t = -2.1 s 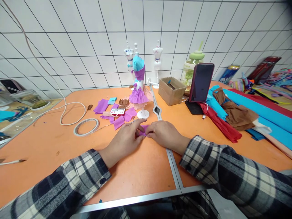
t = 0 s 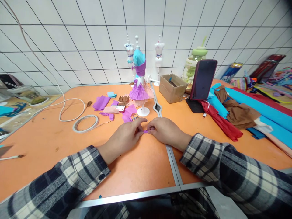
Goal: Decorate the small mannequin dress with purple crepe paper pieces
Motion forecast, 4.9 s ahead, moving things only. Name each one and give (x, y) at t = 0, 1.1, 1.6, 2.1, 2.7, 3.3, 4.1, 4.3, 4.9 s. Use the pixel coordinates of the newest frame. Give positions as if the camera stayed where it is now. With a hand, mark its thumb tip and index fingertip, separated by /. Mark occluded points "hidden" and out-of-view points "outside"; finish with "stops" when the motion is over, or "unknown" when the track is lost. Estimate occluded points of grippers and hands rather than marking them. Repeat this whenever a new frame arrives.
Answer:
pleated purple crepe paper piece: (146, 131) (141, 130) (138, 131) (142, 137) (142, 128) (142, 124) (144, 126) (142, 128) (141, 128)
left hand: (140, 132)/(146, 122) (145, 132)/(143, 115) (143, 130)/(146, 114) (143, 136)/(150, 121) (146, 128)/(138, 112) (142, 124)/(134, 113) (141, 126)/(140, 114) (141, 125)/(136, 115) (140, 126)/(130, 118)
right hand: (149, 130)/(149, 132) (148, 129)/(148, 129) (148, 129)/(147, 130) (149, 118)/(147, 121) (149, 121)/(147, 122) (141, 128)/(144, 127) (142, 127)/(146, 129) (142, 129)/(144, 132) (142, 138)/(138, 140)

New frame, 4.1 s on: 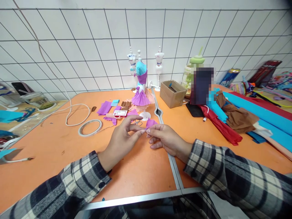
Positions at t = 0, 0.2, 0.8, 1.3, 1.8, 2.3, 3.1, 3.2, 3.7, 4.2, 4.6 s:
pleated purple crepe paper piece: (146, 130) (143, 132) (143, 132) (148, 144) (142, 141) (145, 129) (138, 130) (138, 131) (146, 132) (144, 142) (134, 152)
left hand: (143, 130)/(142, 119) (143, 129)/(139, 120) (142, 130)/(133, 122) (144, 143)/(148, 144) (143, 140)/(144, 140) (146, 129)/(133, 121) (139, 131)/(135, 128) (141, 131)/(135, 128) (145, 131)/(132, 125) (146, 143)/(138, 132) (145, 151)/(144, 143)
right hand: (144, 131)/(148, 133) (143, 133)/(146, 136) (143, 141)/(140, 144) (146, 143)/(149, 140) (148, 139)/(147, 139) (148, 130)/(146, 130) (145, 130)/(147, 133) (144, 132)/(146, 134) (144, 135)/(147, 136) (145, 141)/(146, 144) (144, 148)/(142, 150)

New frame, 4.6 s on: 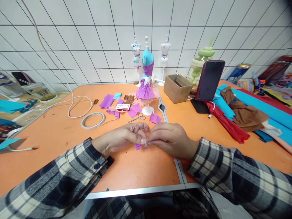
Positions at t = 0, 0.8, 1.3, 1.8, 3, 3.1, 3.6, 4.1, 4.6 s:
pleated purple crepe paper piece: (139, 145) (150, 130) (147, 131) (147, 131) (148, 136) (148, 137) (150, 129) (150, 130) (147, 127)
left hand: (151, 145)/(149, 137) (148, 130)/(148, 130) (150, 129)/(149, 130) (149, 124)/(148, 121) (149, 129)/(147, 131) (150, 129)/(147, 132) (153, 129)/(152, 119) (154, 132)/(150, 133) (153, 132)/(151, 131)
right hand: (149, 142)/(146, 144) (151, 130)/(150, 130) (152, 132)/(148, 123) (148, 131)/(151, 130) (151, 135)/(152, 135) (152, 134)/(152, 134) (151, 126)/(150, 121) (150, 126)/(149, 124) (149, 126)/(148, 126)

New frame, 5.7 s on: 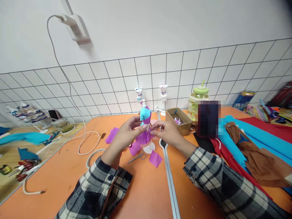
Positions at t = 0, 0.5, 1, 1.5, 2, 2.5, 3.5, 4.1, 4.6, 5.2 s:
square purple crepe paper piece: (156, 159) (156, 159) (156, 159) (156, 159) (154, 164) (154, 157) (139, 178) (130, 162) (126, 170) (126, 170)
white tape roll: (95, 158) (95, 158) (95, 158) (95, 158) (95, 158) (95, 158) (95, 158) (95, 158) (103, 154) (93, 144)
narrow purple crepe paper scrap: (118, 150) (118, 150) (118, 150) (118, 150) (118, 150) (118, 150) (118, 150) (118, 150) (118, 150) (110, 123)
left hand: (149, 126)/(147, 119) (153, 131)/(150, 122) (151, 129)/(149, 121) (150, 129)/(148, 120) (149, 129)/(149, 120) (148, 128)/(145, 117) (141, 206)/(144, 189) (129, 171)/(131, 171) (114, 158)/(109, 158) (91, 142)/(91, 147)
right hand: (150, 132)/(150, 131) (150, 132)/(157, 131) (150, 134)/(155, 133) (153, 132)/(148, 130) (150, 155)/(147, 154) (158, 168)/(156, 166) (148, 162)/(142, 159) (149, 159)/(149, 157) (147, 163)/(147, 162) (151, 171)/(145, 165)

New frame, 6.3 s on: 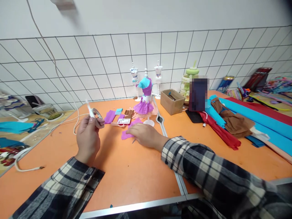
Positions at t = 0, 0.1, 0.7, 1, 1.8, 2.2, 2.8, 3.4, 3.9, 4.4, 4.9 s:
square purple crepe paper piece: (126, 135) (126, 135) (126, 135) (126, 135) (126, 135) (126, 135) (126, 135) (126, 135) (126, 135) (126, 135) (173, 132)
white tape roll: (95, 119) (100, 119) (132, 138) (140, 142) (137, 144) (138, 141) (139, 142) (135, 146) (116, 142) (98, 139) (98, 139)
small metal scissors: (135, 140) (135, 140) (135, 140) (135, 140) (135, 140) (135, 140) (135, 140) (135, 140) (135, 140) (135, 140) (138, 132)
left hand: (95, 117)/(97, 117) (99, 118)/(100, 116) (129, 139)/(128, 144) (139, 145)/(137, 149) (140, 148)/(140, 150) (139, 146)/(142, 144) (139, 147)/(144, 139) (142, 148)/(139, 146) (100, 128)/(96, 123) (126, 136)/(126, 132) (133, 140)/(129, 140)
right hand: (136, 134)/(127, 135) (132, 133)/(123, 132) (149, 130)/(143, 126) (148, 140)/(146, 141) (145, 149)/(145, 146) (147, 145)/(146, 144) (150, 142)/(142, 132) (145, 147)/(146, 150) (149, 139)/(142, 136) (152, 130)/(147, 124) (174, 135)/(171, 115)

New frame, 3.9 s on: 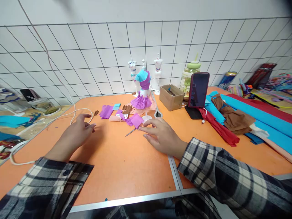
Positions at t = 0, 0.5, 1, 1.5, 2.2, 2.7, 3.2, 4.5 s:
square purple crepe paper piece: (123, 130) (123, 130) (170, 128) (142, 135) (140, 131) (144, 131) stops
white tape roll: (112, 138) (93, 134) stops
small metal scissors: (132, 131) (132, 131) (134, 126) (128, 135) (133, 133) (136, 132) (139, 132) (134, 131)
left hand: (96, 123)/(92, 118) (122, 132)/(122, 127) (130, 136)/(126, 136) (123, 135)/(124, 137) (127, 135)/(126, 138) (132, 125)/(134, 136) (143, 129)/(142, 136) (136, 126)/(140, 133)
right hand: (145, 134)/(138, 131) (149, 126)/(144, 119) (172, 131)/(168, 110) (149, 140)/(140, 122) (144, 132)/(142, 113) (148, 132)/(140, 126) (152, 130)/(140, 127) (145, 137)/(135, 123)

